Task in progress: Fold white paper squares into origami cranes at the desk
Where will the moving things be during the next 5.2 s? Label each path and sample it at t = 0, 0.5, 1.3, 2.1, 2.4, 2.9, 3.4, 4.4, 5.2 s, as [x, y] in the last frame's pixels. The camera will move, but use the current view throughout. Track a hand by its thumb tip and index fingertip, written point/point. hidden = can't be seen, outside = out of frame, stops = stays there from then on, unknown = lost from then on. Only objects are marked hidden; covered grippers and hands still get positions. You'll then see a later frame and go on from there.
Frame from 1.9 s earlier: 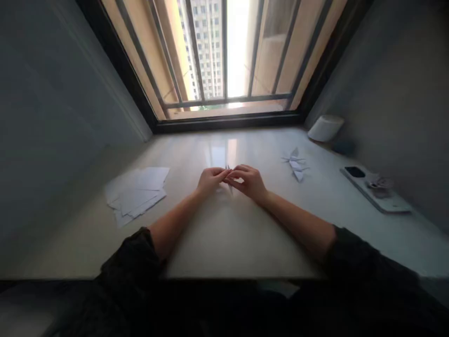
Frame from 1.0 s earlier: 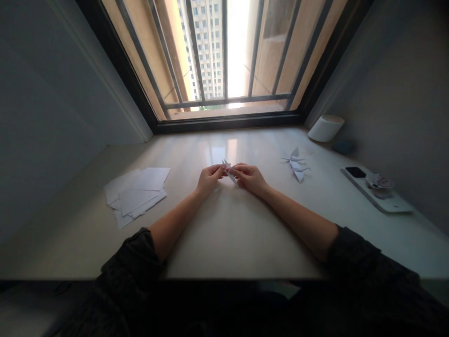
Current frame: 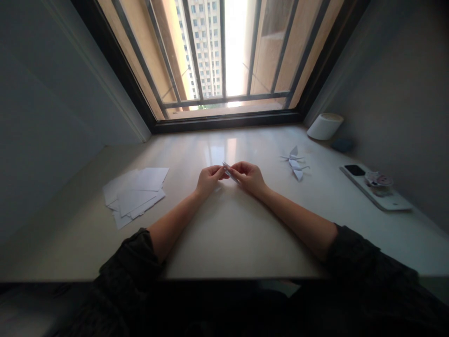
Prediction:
right hand: [229, 170]/[231, 173] [227, 173]/[231, 176] [228, 172]/[232, 177] [227, 173]/[233, 176] [229, 170]/[233, 172] [232, 171]/[230, 170] [229, 176]/[222, 172] [228, 173]/[226, 172] [229, 171]/[233, 171]

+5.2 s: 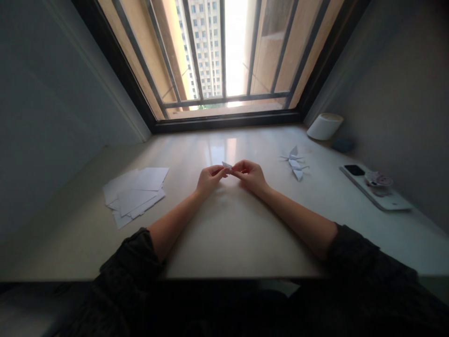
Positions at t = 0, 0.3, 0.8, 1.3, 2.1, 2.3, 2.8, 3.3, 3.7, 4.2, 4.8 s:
right hand: [230, 171]/[233, 171] [229, 171]/[231, 166] [229, 172]/[231, 173] [228, 171]/[232, 174] [229, 172]/[229, 165] [228, 174]/[227, 163] [229, 172]/[229, 165] [229, 172]/[230, 168] [231, 169]/[231, 168] [233, 172]/[232, 170] [231, 171]/[231, 172]

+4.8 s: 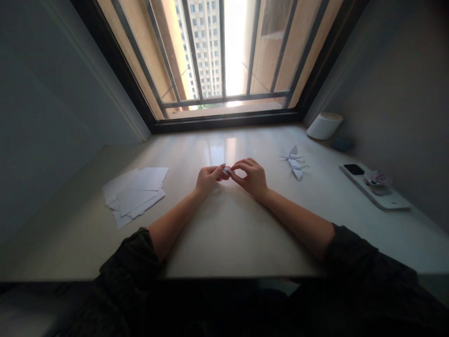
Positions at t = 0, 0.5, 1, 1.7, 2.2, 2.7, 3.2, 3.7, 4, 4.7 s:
left hand: [225, 164]/[230, 171] [225, 164]/[230, 168] [226, 164]/[230, 167] [235, 175]/[233, 168] [231, 172]/[228, 163] [229, 170]/[229, 165] [228, 168]/[227, 166] [227, 166]/[228, 162] [229, 168]/[233, 167] [233, 173]/[231, 175]
right hand: [231, 171]/[230, 172] [230, 171]/[231, 172] [231, 171]/[229, 169] [233, 167]/[232, 166] [232, 169]/[232, 168] [232, 169]/[232, 169] [230, 171]/[231, 170] [230, 172]/[229, 161] [230, 172]/[227, 166] [230, 168]/[232, 171]

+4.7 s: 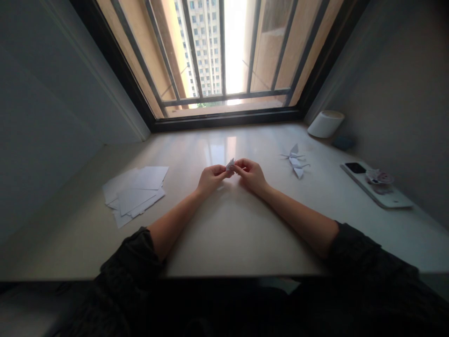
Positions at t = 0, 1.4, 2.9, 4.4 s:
right hand: [231, 167]/[233, 169] [233, 164]/[233, 165] [235, 163]/[234, 165] [239, 159]/[239, 169]

